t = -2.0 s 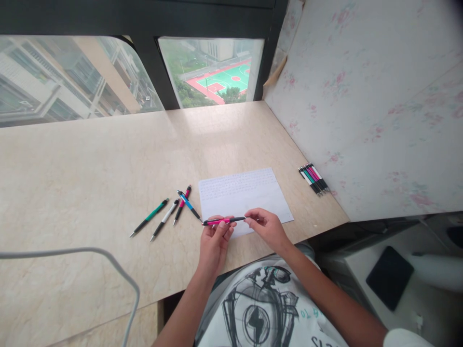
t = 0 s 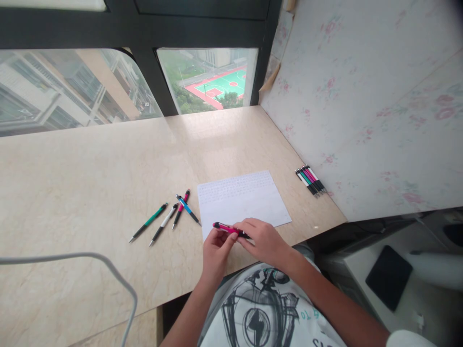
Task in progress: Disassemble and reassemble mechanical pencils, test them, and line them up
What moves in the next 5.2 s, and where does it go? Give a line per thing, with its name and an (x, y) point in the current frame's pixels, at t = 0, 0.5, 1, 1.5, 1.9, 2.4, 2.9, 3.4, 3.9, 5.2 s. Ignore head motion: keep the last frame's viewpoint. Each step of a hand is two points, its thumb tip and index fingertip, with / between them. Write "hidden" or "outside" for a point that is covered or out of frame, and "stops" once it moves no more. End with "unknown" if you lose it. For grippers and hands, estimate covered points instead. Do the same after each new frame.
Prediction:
pink mechanical pencil: (231, 230) (269, 201) (274, 200) (274, 200) (277, 198) (276, 189) (274, 186) stops
right hand: (240, 238)/(232, 231) (264, 209)/(280, 182) (271, 204)/(286, 184) (271, 204)/(286, 185) (271, 203)/(288, 183) (264, 187)/(265, 192) (261, 183)/(261, 191) stops

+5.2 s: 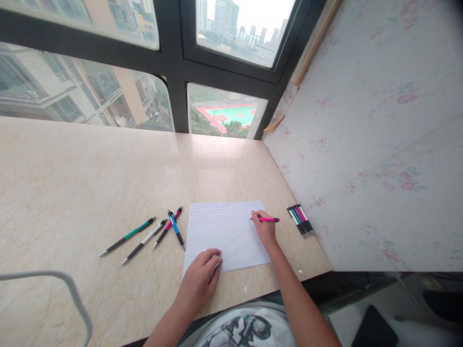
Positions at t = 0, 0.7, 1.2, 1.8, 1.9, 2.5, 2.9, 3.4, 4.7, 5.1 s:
pink mechanical pencil: (265, 220) (264, 219) (264, 220) (267, 219) (265, 220) (274, 220) (272, 211) (235, 242) (217, 251) (227, 253)
left hand: (218, 268)/(223, 267) (217, 267)/(222, 268) (218, 267)/(223, 267) (217, 266)/(223, 266) (217, 266)/(223, 265) (218, 266)/(224, 266) (218, 267)/(224, 267) (218, 266)/(225, 264) (205, 252)/(202, 239) (221, 266)/(222, 255)
right hand: (254, 212)/(255, 223) (254, 213)/(256, 223) (254, 213)/(256, 223) (256, 212)/(257, 223) (256, 212)/(257, 223) (262, 211)/(260, 212) (262, 216)/(264, 224) (240, 247)/(247, 255) (228, 261)/(226, 253) (223, 277)/(223, 259)

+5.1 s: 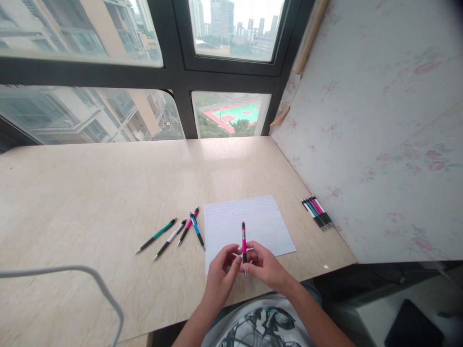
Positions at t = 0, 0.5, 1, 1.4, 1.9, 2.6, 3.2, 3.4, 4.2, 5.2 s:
pink mechanical pencil: (244, 247) (263, 239) (263, 246) (270, 238) (267, 239) (294, 223) (293, 224) (292, 224) (311, 211) (311, 217)
left hand: (240, 259)/(239, 249) (243, 262)/(245, 255) (243, 262)/(245, 257) (236, 259)/(239, 254) (235, 258)/(241, 254) (235, 257)/(240, 253) (235, 257)/(240, 253) (236, 256)/(240, 253) (236, 257)/(239, 253) (203, 234)/(199, 235)
right hand: (242, 269)/(240, 252) (259, 254)/(271, 217) (262, 245)/(266, 222) (268, 236)/(268, 226) (263, 240)/(269, 221) (293, 227)/(292, 222) (294, 230)/(291, 226) (292, 232)/(290, 228) (315, 219)/(314, 218) (253, 248)/(248, 248)

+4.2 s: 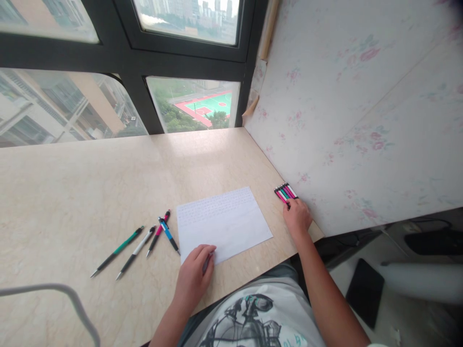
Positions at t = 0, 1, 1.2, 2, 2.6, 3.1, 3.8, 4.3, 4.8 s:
blue mechanical pencil: (169, 235) (169, 233) (165, 234) (203, 245) (205, 250) stops
left hand: (213, 257)/(217, 252) (174, 241)/(170, 243) (171, 237)/(168, 240) (205, 248)/(204, 245) (210, 252)/(205, 252) (205, 250)/(202, 250) (209, 253)/(211, 248) stops
right hand: (288, 205)/(287, 205) (232, 244)/(227, 245) (232, 244)/(226, 246) (228, 243)/(222, 247) (221, 255)/(214, 255) (227, 245)/(225, 254) (231, 238)/(232, 255) (230, 239)/(230, 255) (235, 236)/(231, 252)

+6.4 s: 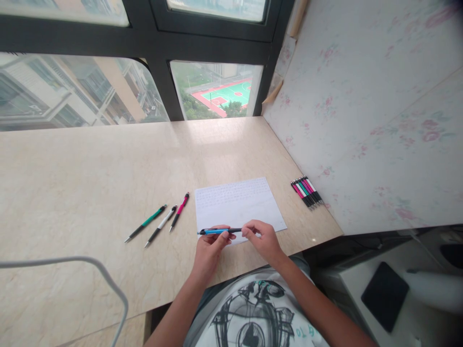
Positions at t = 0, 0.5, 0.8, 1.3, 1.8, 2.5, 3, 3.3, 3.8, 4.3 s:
small silver pencil tip cone: hidden hidden hidden hidden (241, 229) (244, 218) (225, 205) stops
left hand: (228, 233)/(229, 229) (229, 235)/(230, 231) (230, 234)/(230, 232) (227, 234)/(226, 229) (227, 234)/(227, 229) (223, 231)/(222, 226) (222, 229)/(221, 227) (223, 229)/(222, 227) (224, 231)/(223, 228) (221, 231)/(219, 227)
right hand: (244, 229)/(244, 236) (244, 227)/(250, 243) (243, 231)/(248, 244) (245, 226)/(243, 236) (242, 229)/(241, 233) (245, 220)/(245, 219) (226, 208)/(223, 208) (227, 208)/(222, 207) (236, 217)/(231, 226) (240, 226)/(238, 223)

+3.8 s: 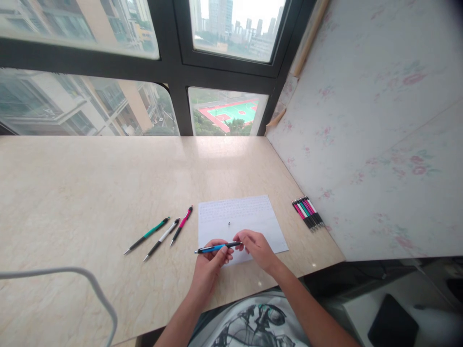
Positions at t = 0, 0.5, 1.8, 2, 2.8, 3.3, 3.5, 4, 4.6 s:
black rubber grip sleeve: (236, 244) (241, 241) (232, 224) stops
right hand: (241, 234)/(235, 243) (244, 244)/(242, 241) (244, 225)/(238, 237) (236, 239)/(239, 254) (241, 248)/(242, 251) (242, 250)/(243, 247) (244, 240)/(245, 256) (243, 241)/(242, 255) (243, 244)/(242, 248)

